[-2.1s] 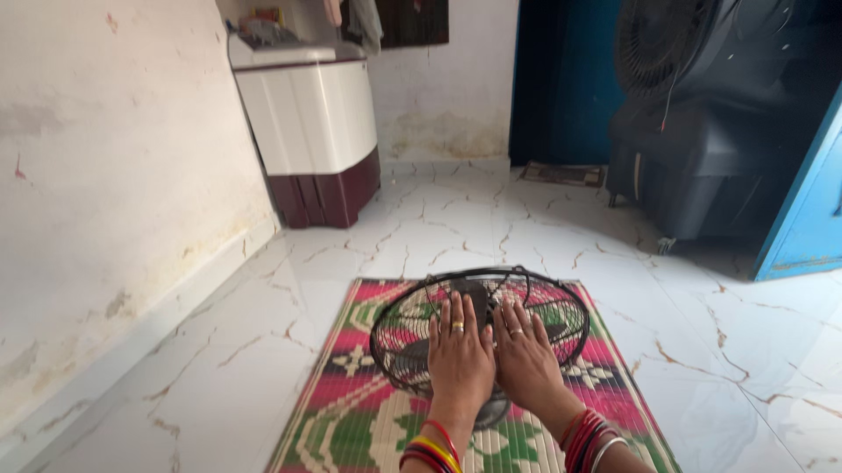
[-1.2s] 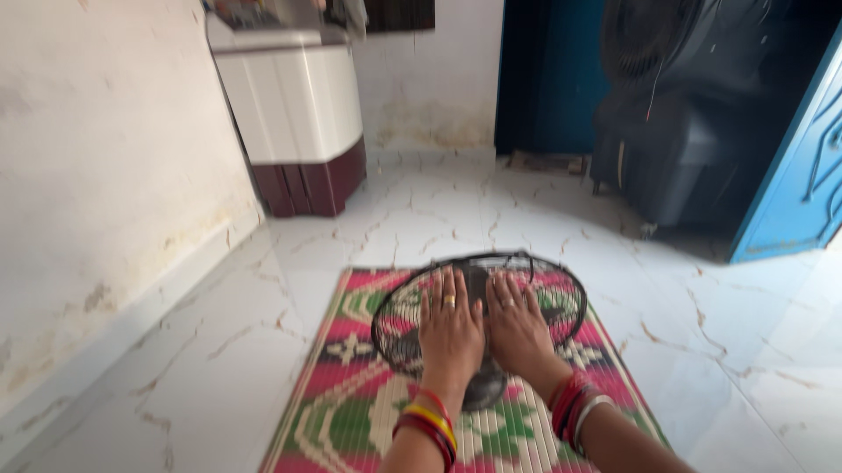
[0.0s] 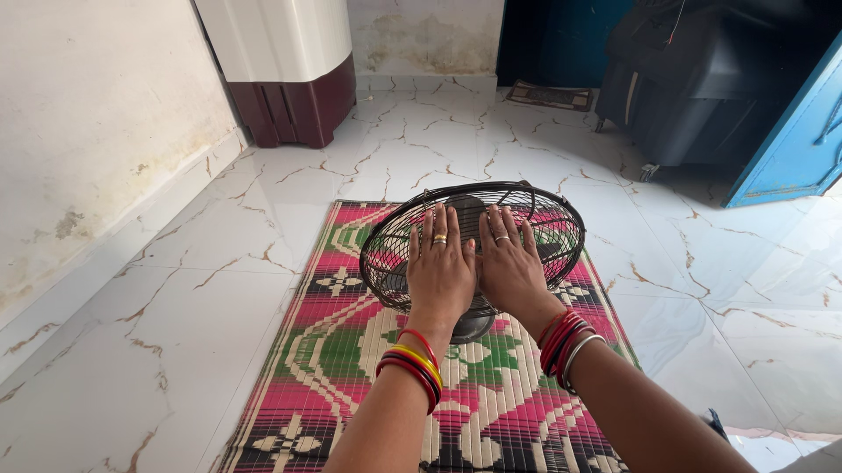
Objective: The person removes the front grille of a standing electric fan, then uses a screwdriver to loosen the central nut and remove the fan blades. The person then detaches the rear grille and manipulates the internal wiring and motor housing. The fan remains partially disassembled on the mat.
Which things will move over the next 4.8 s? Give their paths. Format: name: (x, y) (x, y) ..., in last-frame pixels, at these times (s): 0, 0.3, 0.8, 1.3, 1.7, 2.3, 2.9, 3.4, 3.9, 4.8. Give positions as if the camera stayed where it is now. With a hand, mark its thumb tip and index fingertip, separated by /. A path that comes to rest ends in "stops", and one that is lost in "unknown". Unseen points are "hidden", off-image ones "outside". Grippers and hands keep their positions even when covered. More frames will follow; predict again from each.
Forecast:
left hand: (470, 241)/(448, 208) (471, 247)/(452, 213) (473, 264)/(465, 232) (498, 276)/(495, 235) (516, 268)/(508, 229) (535, 223)/(525, 181) stops
right hand: (474, 250)/(487, 213) (473, 252)/(481, 217) (478, 271)/(473, 234) (501, 277)/(502, 236) (515, 273)/(512, 234) (539, 223)/(553, 191) (546, 205)/(557, 197) (554, 200)/(556, 200) (555, 195)/(555, 201) (544, 209)/(554, 190)

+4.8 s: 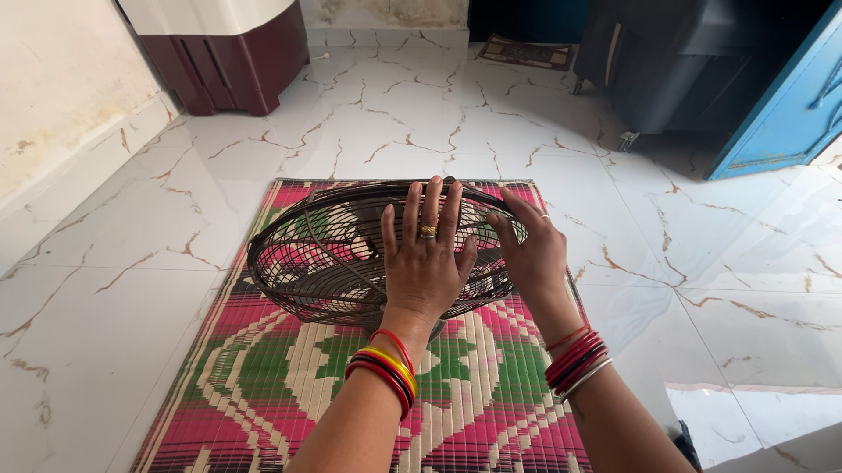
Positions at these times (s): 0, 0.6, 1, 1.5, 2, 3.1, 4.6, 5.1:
front wire fan grille: (389, 258) (394, 258) (394, 259) (401, 256) (407, 253) (398, 254) (429, 245) (428, 247)
black electric fan with rear grille: (393, 247) (398, 247) (398, 249) (401, 245) (402, 242) (388, 244) (421, 237) (420, 237)
left hand: (471, 237)/(456, 185) (471, 235)/(455, 185) (473, 237)/(457, 187) (416, 228)/(378, 175) (362, 237)/(330, 185) (275, 248)/(272, 223) (332, 323)/(338, 323) (313, 308)/(341, 294)
right hand: (491, 214)/(505, 188) (537, 195)/(532, 196) (541, 208)/(542, 190) (426, 229)/(445, 179) (358, 228)/(351, 184) (306, 256)/(301, 200) (331, 259)/(326, 211) (327, 260)/(319, 215)

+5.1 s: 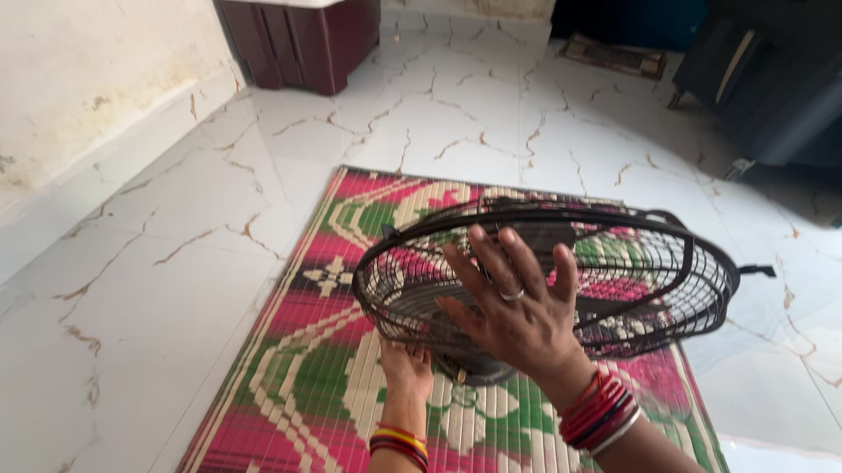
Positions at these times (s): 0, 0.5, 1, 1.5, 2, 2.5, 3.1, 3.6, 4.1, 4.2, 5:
front wire fan grille: (542, 289) (550, 275) (550, 277) (557, 295) (529, 284) (495, 280) (492, 279) (486, 285) (492, 282) (481, 289) (525, 297)
black electric fan with rear grille: (533, 275) (536, 261) (537, 261) (543, 271) (518, 257) (492, 255) (490, 256) (485, 260) (489, 259) (480, 263) (511, 274)
left hand: (378, 328)/(408, 315) (381, 320)/(404, 319) (390, 320)/(375, 323) (464, 340)/(394, 325) (545, 379)/(533, 332) (552, 367)/(542, 327) (559, 365)/(544, 323) (557, 364)/(544, 324) (552, 377)/(519, 336) (531, 370)/(481, 332) (526, 318)/(465, 223)
right hand: (441, 301)/(447, 247) (450, 291)/(463, 231) (455, 295)/(469, 234) (466, 303)/(476, 253) (543, 338)/(548, 302) (612, 367)/(576, 356) (594, 332)/(579, 324) (576, 340)/(569, 338) (591, 346)/(570, 342) (600, 348)/(575, 348) (591, 311)/(690, 242)

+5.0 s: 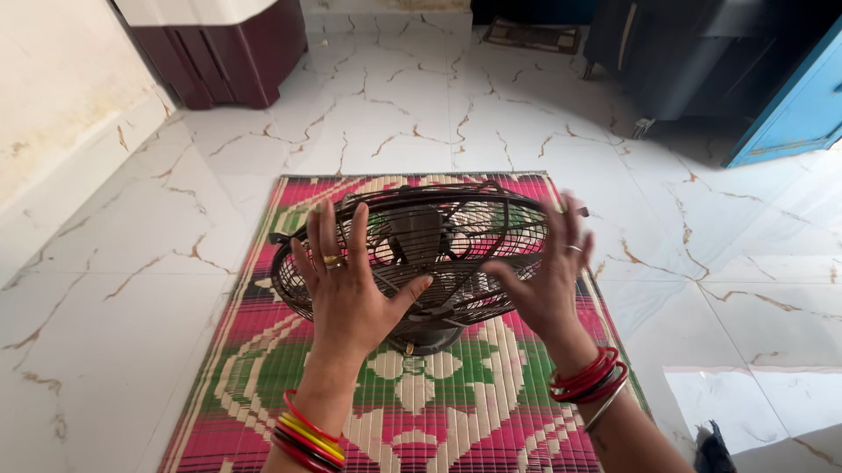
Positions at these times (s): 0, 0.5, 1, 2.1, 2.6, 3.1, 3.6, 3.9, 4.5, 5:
front wire fan grille: (424, 265) (434, 293) (433, 329) (719, 336) (616, 317) (597, 332) (593, 332) (587, 329) (594, 336) (594, 336)
left hand: (426, 282)/(358, 212) (411, 303)/(365, 241) (418, 347)/(385, 296) (579, 381)/(553, 316) (578, 424)/(555, 372) (544, 423)/(518, 377) (551, 407)/(525, 364) (565, 406)/(540, 363) (534, 408)/(511, 371) (432, 404)/(430, 378)
right hand: (484, 268)/(546, 201) (484, 295)/(536, 224) (508, 342)/(537, 279) (687, 349)/(694, 316) (622, 379)/(617, 355) (593, 414)/(592, 401) (584, 415)/(583, 411) (579, 414)/(577, 409) (520, 410)/(515, 392) (460, 426)/(435, 384)

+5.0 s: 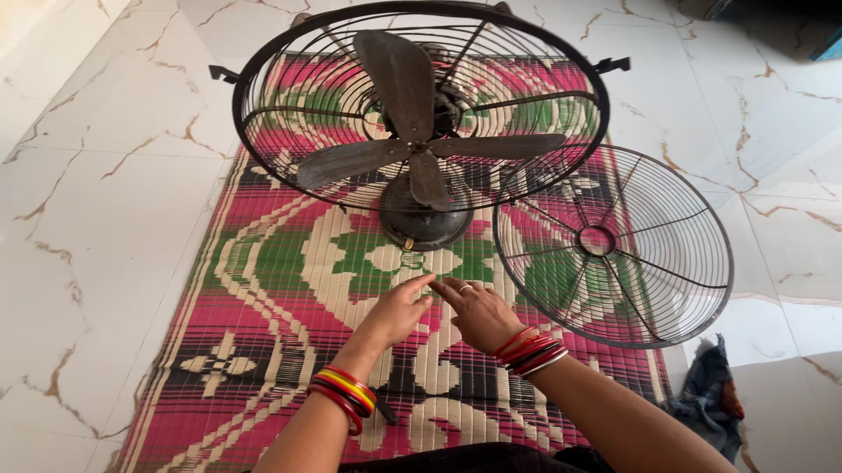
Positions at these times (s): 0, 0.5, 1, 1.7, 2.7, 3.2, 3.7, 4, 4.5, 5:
black electric fan with rear grille: (421, 118) (421, 118) (421, 118) (421, 118) (421, 118) (421, 118) (429, 113) (435, 116) stops
four-blade metal fan propeller: (417, 147) (417, 147) (417, 147) (417, 147) (425, 150) (423, 150) (429, 149) stops
black-handled screwdriver: (385, 410) (388, 406) (391, 403) (436, 300) (502, 186) (467, 186) (450, 176) (448, 173) (447, 174) (453, 170)
left hand: (430, 299)/(432, 274) (483, 305)/(476, 273) (380, 374)/(381, 374) (430, 301)/(430, 298) (443, 175)/(390, 140) (417, 199)/(393, 156) (417, 195)/(398, 153) (413, 193)/(398, 148) (409, 191)/(396, 146) (405, 188)/(400, 145)
right hand: (458, 322)/(436, 281) (488, 319)/(483, 276) (489, 324)/(479, 285) (445, 307)/(450, 307) (497, 204)/(502, 209) (466, 206)/(478, 206) (460, 196)/(467, 202) (457, 196)/(463, 195) (453, 191)/(463, 196) (460, 190)/(468, 193)

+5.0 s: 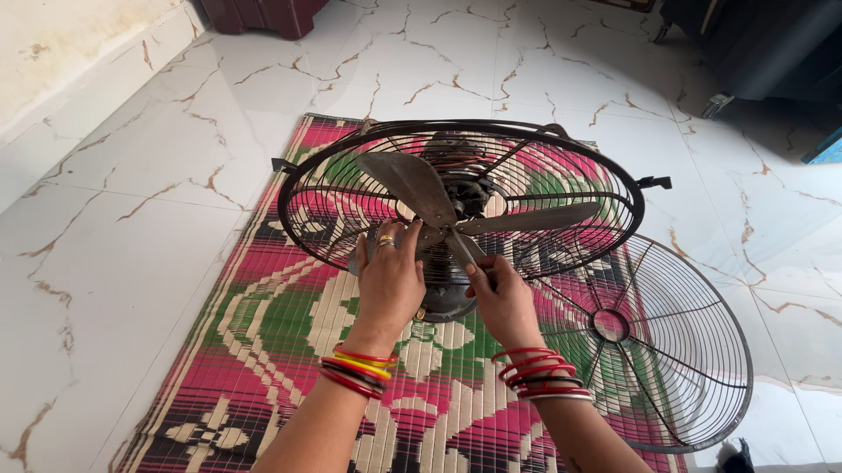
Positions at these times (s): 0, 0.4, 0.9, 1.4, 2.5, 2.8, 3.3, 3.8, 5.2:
black-handled screwdriver: (471, 260) (480, 254) (503, 242) (496, 247) (500, 246) (498, 245) (502, 243) (500, 248) (503, 252)
left hand: (417, 263)/(414, 222) (434, 267)/(415, 221) (437, 270)/(418, 219) (442, 267)/(419, 217) (451, 257)/(441, 205) (434, 257)/(415, 201) (440, 259)/(417, 201) (441, 256)/(415, 199) (434, 257)/(424, 193)
right hand: (471, 269)/(477, 271) (478, 262)/(487, 252) (501, 255)/(511, 247) (496, 261)/(503, 254) (498, 255)/(505, 248) (494, 255)/(504, 246) (498, 253)/(504, 247) (499, 259)/(502, 255) (499, 261)/(502, 255)

